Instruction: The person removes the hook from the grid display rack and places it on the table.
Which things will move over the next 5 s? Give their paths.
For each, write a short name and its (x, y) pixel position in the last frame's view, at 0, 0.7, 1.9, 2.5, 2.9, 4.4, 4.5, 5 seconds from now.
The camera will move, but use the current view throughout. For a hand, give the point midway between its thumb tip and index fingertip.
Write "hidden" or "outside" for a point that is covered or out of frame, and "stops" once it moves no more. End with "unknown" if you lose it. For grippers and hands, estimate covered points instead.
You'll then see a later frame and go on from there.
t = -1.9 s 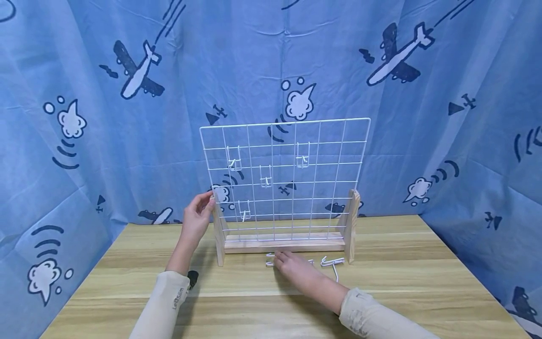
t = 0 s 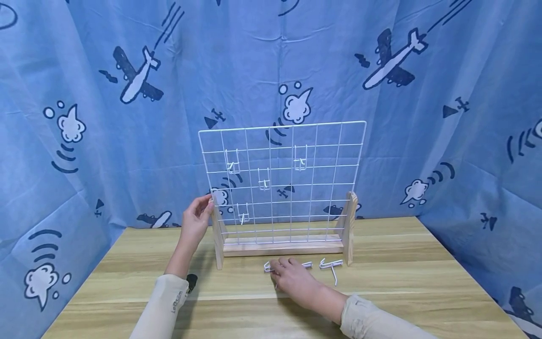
right hand: (282, 281) (283, 275) (290, 218) (298, 193) (302, 184) (309, 164) stops

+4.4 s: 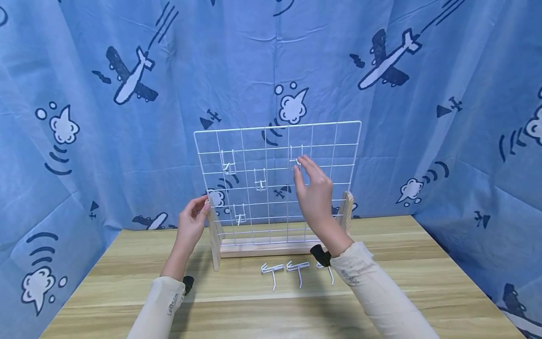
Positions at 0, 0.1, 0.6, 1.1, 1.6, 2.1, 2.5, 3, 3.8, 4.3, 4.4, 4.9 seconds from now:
white metal display hook: (296, 161) (296, 161) (298, 161) (299, 158) (298, 157) (295, 163) (294, 170) (290, 182) (280, 200) (270, 214) (268, 217) (259, 229)
right hand: (304, 163) (304, 163) (305, 161) (306, 160) (305, 158) (302, 164) (301, 171) (297, 184) (289, 203) (280, 217) (278, 220) (269, 232)

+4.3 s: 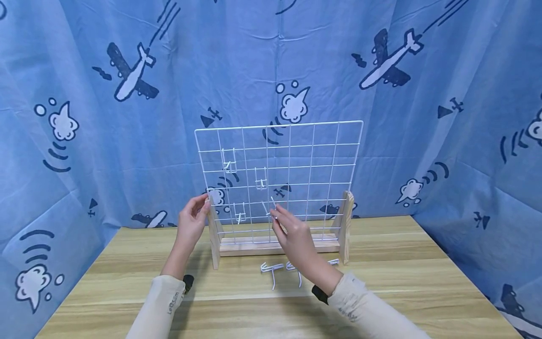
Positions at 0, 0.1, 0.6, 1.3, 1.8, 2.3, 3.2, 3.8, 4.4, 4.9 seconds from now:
white metal display hook: (271, 213) (268, 216) (259, 228) (249, 239) (246, 249) (245, 257) (244, 266) (243, 265) (242, 268) (242, 270)
right hand: (281, 216) (278, 219) (270, 231) (259, 245) (257, 254) (258, 263) (259, 269) (259, 268) (257, 276) (257, 282)

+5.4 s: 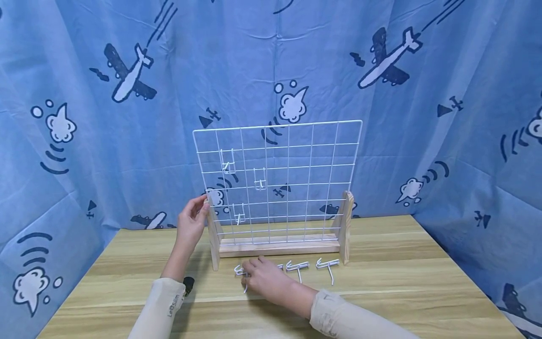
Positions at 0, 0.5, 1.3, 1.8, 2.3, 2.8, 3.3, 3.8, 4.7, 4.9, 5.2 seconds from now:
white metal display hook: (260, 183) (260, 183) (260, 183) (260, 183) (260, 183) (259, 182) (259, 181) (259, 178) (267, 183) (272, 185) (277, 189)
right hand: (259, 282) (259, 266) (272, 211) (276, 195) (271, 187) (268, 185) (267, 184) (268, 181) (278, 188) (283, 190) (289, 194)

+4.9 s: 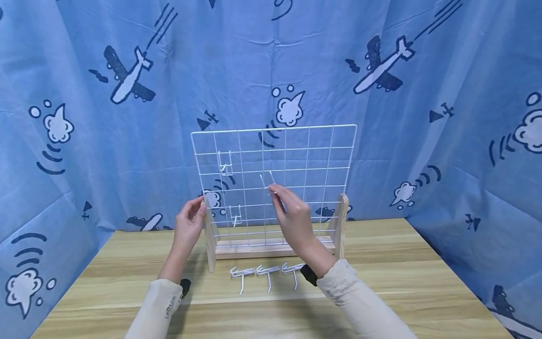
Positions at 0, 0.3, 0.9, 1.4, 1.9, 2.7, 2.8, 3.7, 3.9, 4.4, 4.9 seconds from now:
white metal display hook: (268, 186) (273, 191) (285, 201) (296, 214) (302, 228) (306, 256) (306, 259) (305, 274) stops
right hand: (280, 191) (286, 196) (299, 208) (307, 221) (314, 236) (320, 261) (320, 264) (324, 279) (324, 279) (323, 282) (321, 286)

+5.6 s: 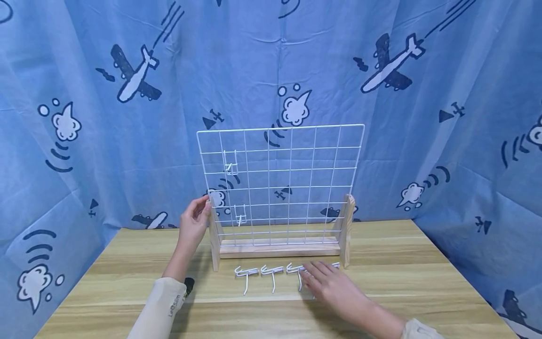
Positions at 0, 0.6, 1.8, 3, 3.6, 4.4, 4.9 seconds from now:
right hand: (311, 277) (290, 260) (257, 228) (247, 218) (247, 216) (249, 216) (259, 217)

